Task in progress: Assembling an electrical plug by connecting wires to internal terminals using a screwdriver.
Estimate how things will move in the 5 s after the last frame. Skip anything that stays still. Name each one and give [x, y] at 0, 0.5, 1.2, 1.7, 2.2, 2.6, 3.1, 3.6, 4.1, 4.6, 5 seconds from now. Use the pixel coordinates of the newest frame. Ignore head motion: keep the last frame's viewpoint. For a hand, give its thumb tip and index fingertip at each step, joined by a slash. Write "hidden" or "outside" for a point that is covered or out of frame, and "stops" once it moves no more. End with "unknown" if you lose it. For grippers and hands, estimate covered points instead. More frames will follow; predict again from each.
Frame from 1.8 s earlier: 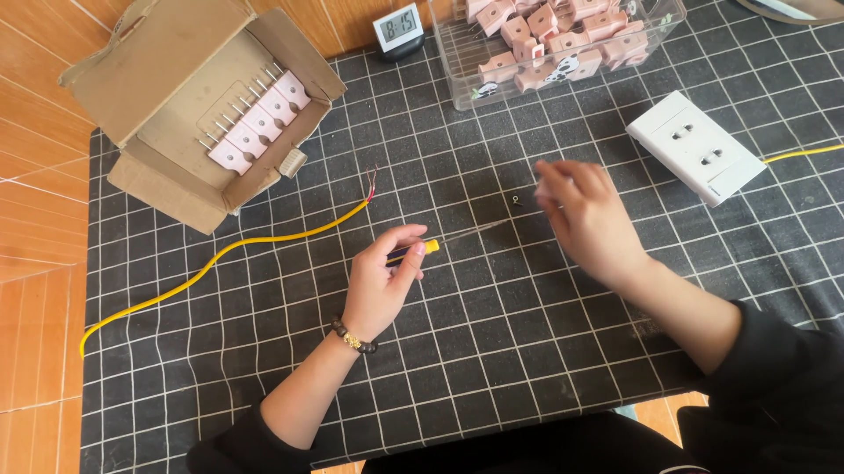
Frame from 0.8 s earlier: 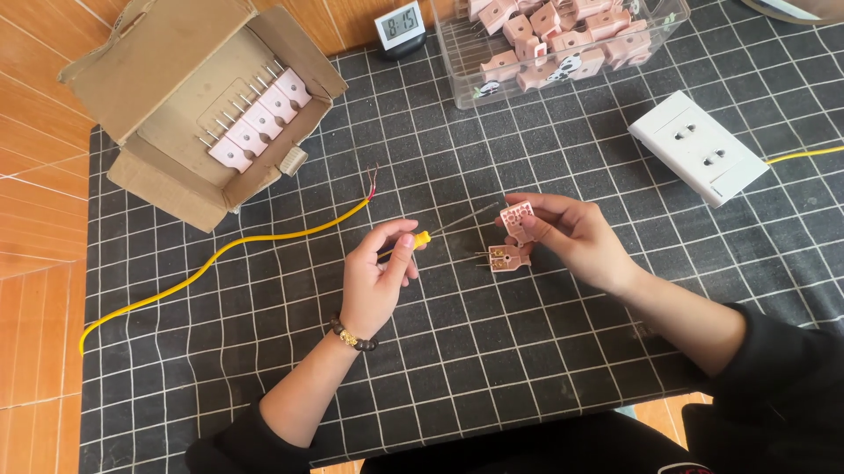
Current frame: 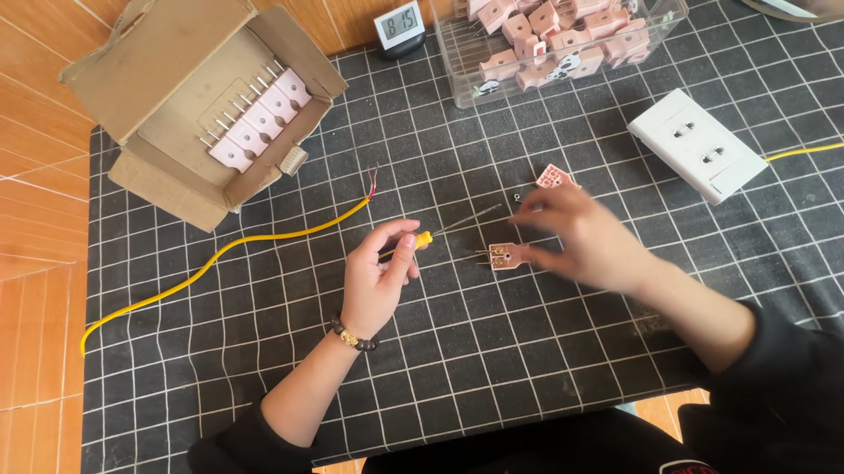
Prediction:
pink plug cover half: [557, 179] [557, 179] [557, 179] [557, 179] [557, 179] [558, 184] [587, 166] [582, 167] [584, 167] [578, 169] [565, 185]
pink plug base half: [506, 255] [509, 247] [589, 171] [589, 158] [578, 164] [571, 168] [571, 168] [571, 168] [571, 168] [567, 176] [554, 194]
left hand: [411, 239]/[417, 226] [412, 241]/[419, 230] [415, 242]/[424, 233] [416, 242]/[424, 235] stops
right hand: [516, 254]/[515, 225] [521, 255]/[519, 245] [609, 180]/[604, 175] [590, 165]/[594, 154] [594, 187]/[582, 158] [547, 199]/[556, 166] [575, 178]/[578, 145] [568, 184]/[575, 142] [572, 181]/[581, 152] [567, 189]/[589, 158] [560, 205]/[565, 175]

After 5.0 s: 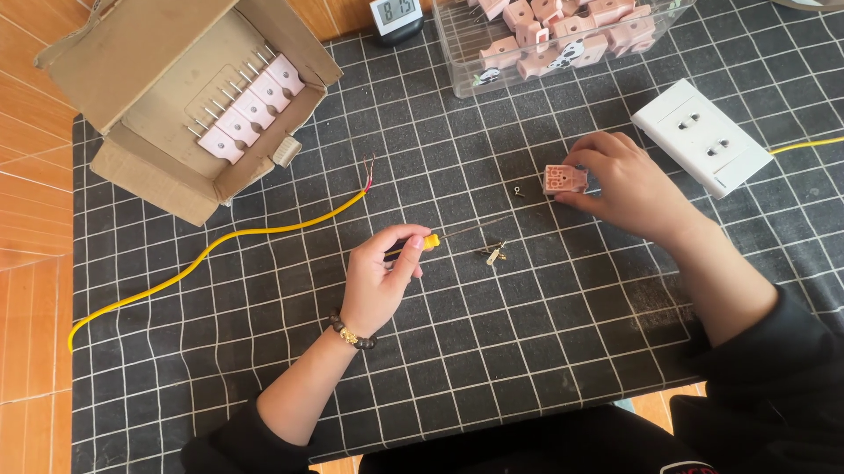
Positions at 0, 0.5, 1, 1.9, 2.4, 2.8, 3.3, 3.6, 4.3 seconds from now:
right hand: [561, 198]/[567, 167] [567, 201]/[560, 167] [567, 198]/[561, 165] [567, 196]/[561, 162] [561, 197]/[555, 162] [564, 198]/[557, 163] [565, 198]/[556, 163] [563, 198]/[559, 151] [508, 259]/[505, 254]

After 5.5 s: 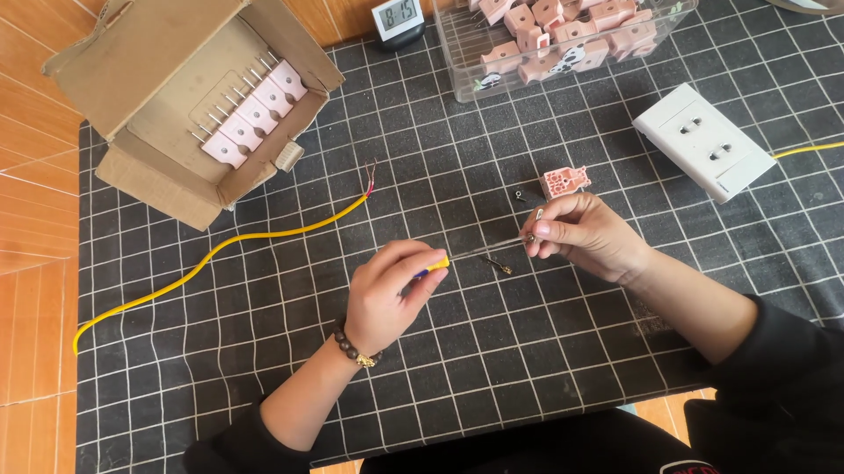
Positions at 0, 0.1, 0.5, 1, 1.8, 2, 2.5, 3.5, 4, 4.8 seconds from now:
metal plug prong with screw terminal: [535, 226] [534, 227] [532, 226] [531, 229] [528, 230] [528, 231] [530, 227] [524, 227] [513, 239] [509, 248]
left hand: [442, 267]/[446, 254] [442, 266]/[447, 256] [432, 262]/[451, 260] [433, 257]/[444, 232] [437, 259]/[440, 233] [425, 251]/[435, 240] [440, 260]/[441, 234] [431, 252]/[439, 256] [420, 248]/[432, 252] [415, 248]/[427, 248]
right hand: [536, 228]/[535, 230] [536, 228]/[532, 228] [529, 228]/[528, 226] [527, 234]/[530, 231] [524, 232]/[527, 231] [522, 236]/[523, 233] [525, 230]/[526, 227] [524, 226]/[521, 222] [516, 246]/[520, 243] [506, 269]/[505, 262]

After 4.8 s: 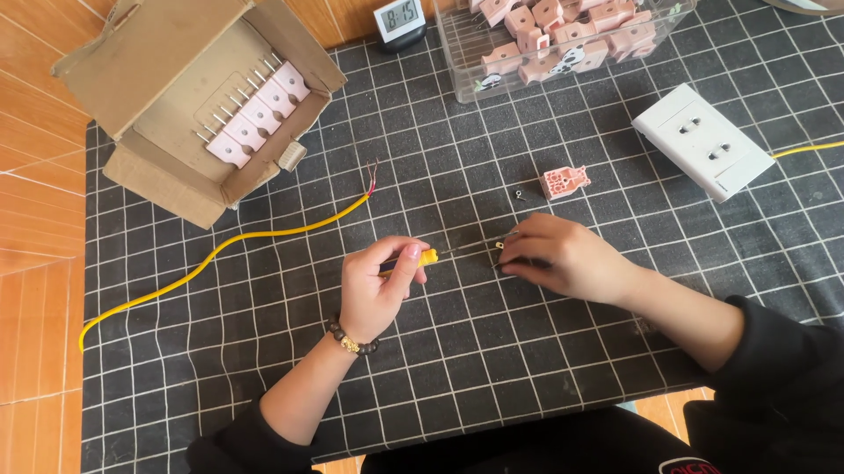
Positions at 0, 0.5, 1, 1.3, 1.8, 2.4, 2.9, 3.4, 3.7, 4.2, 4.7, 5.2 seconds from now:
yellow-handled screwdriver: [430, 255] [430, 257] [429, 253] [438, 257] [439, 261] [443, 256] [439, 258] [442, 252] [442, 257] [443, 250] [437, 253] [467, 282]
metal plug prong with screw terminal: [500, 266] [502, 263] [518, 226] [525, 220] [525, 223] [525, 226] [524, 229] [525, 225] [523, 226] [526, 223] [526, 218] [531, 209]
left hand: [415, 247]/[427, 248] [416, 250]/[428, 250] [415, 249]/[425, 245] [438, 263]/[438, 245] [432, 260]/[443, 248] [431, 258]/[442, 247] [420, 251]/[432, 244] [440, 259]/[440, 233] [425, 252]/[435, 242] [439, 257]/[441, 234] [426, 246]/[434, 242] [466, 284]/[469, 278]
right hand: [506, 269]/[504, 262] [509, 264]/[510, 258] [526, 223]/[518, 212] [529, 221]/[517, 217] [533, 225]/[523, 221] [526, 230]/[524, 227] [524, 232]/[522, 227] [528, 225]/[524, 222] [527, 227]/[522, 222] [531, 224]/[526, 220] [529, 222]/[526, 216] [534, 210]/[532, 205]

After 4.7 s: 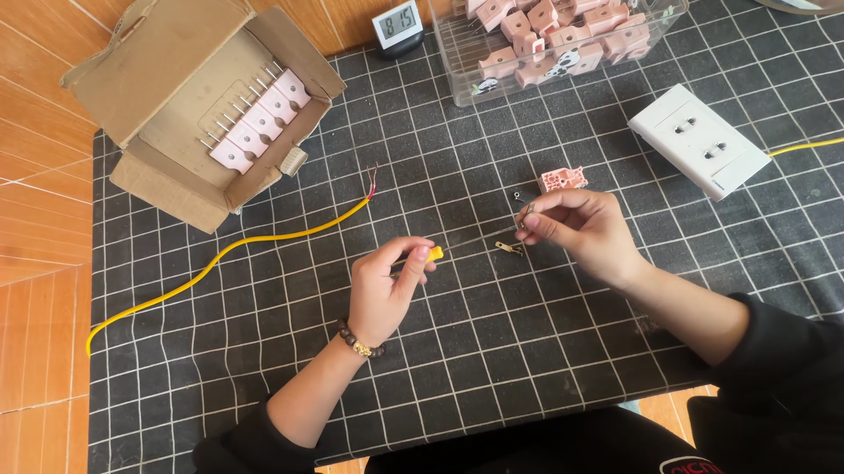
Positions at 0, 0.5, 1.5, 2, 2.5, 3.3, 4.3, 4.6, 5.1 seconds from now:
yellow-handled screwdriver: [435, 253] [465, 282] stops
metal plug prong with screw terminal: [522, 217] [527, 209] [522, 219] [520, 223] [517, 228] [510, 255] [512, 234] [533, 203] [530, 209]
yellow cable with stripped wire ends: [226, 250] [226, 250] [235, 262] [241, 272] [267, 296] [280, 290] [288, 294] [295, 285] [295, 290]
left hand: [424, 247]/[432, 242] [464, 283]/[467, 278] [367, 234]/[362, 220] [364, 237]/[363, 239] [436, 259]/[449, 240] [451, 284]/[469, 271] [452, 290]/[474, 273] [464, 300]/[471, 275] [450, 294]/[462, 273]
right hand: [525, 221]/[523, 216] [530, 210]/[529, 205] [523, 221]/[523, 216] [521, 224]/[520, 217] [516, 232]/[514, 224] [512, 257]/[507, 251] [515, 231]/[507, 230] [540, 199]/[528, 198] [533, 205]/[528, 201]

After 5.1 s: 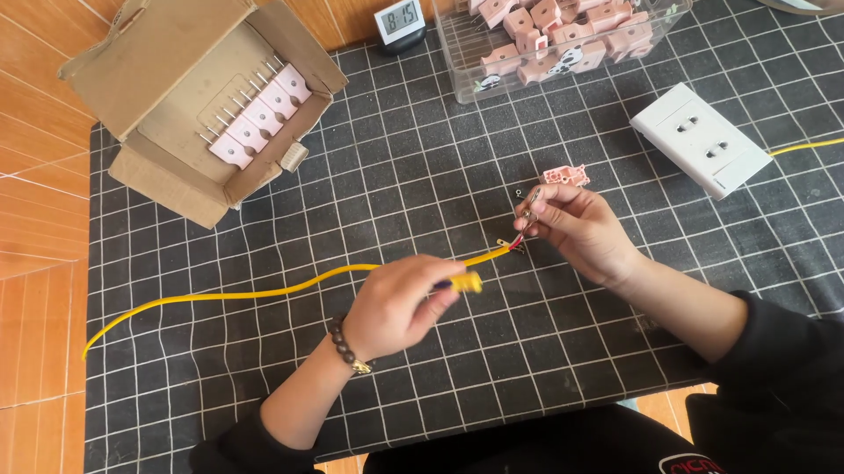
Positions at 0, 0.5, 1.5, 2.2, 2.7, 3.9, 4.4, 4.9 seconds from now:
yellow-handled screwdriver: [472, 283] [440, 249] [441, 250] [443, 258] [435, 240] [413, 236] stops
metal plug prong with screw terminal: [509, 245] [509, 245] [509, 245] [509, 245] [509, 245] [509, 249] [512, 236] [522, 224]
metal plug prong with screw terminal: [531, 208] [526, 213] [520, 223] [522, 225] [521, 218] [497, 202] [499, 202] [511, 214]
yellow cable with stripped wire ends: [298, 287] [297, 290] [298, 291] [300, 293] [299, 292] [298, 302] stops
left hand: [452, 292]/[464, 271] [426, 257]/[433, 241] [429, 262]/[447, 251] [439, 266]/[457, 255] [426, 247]/[439, 234] [456, 281]/[464, 266] [456, 282]/[466, 267] [462, 289]/[470, 274]
right hand: [535, 204]/[530, 200] [527, 213]/[524, 210] [522, 223]/[521, 219] [523, 224]/[522, 220] [523, 218]/[520, 214] [509, 254]/[514, 237] [515, 239]/[513, 232] [526, 223]/[526, 221]

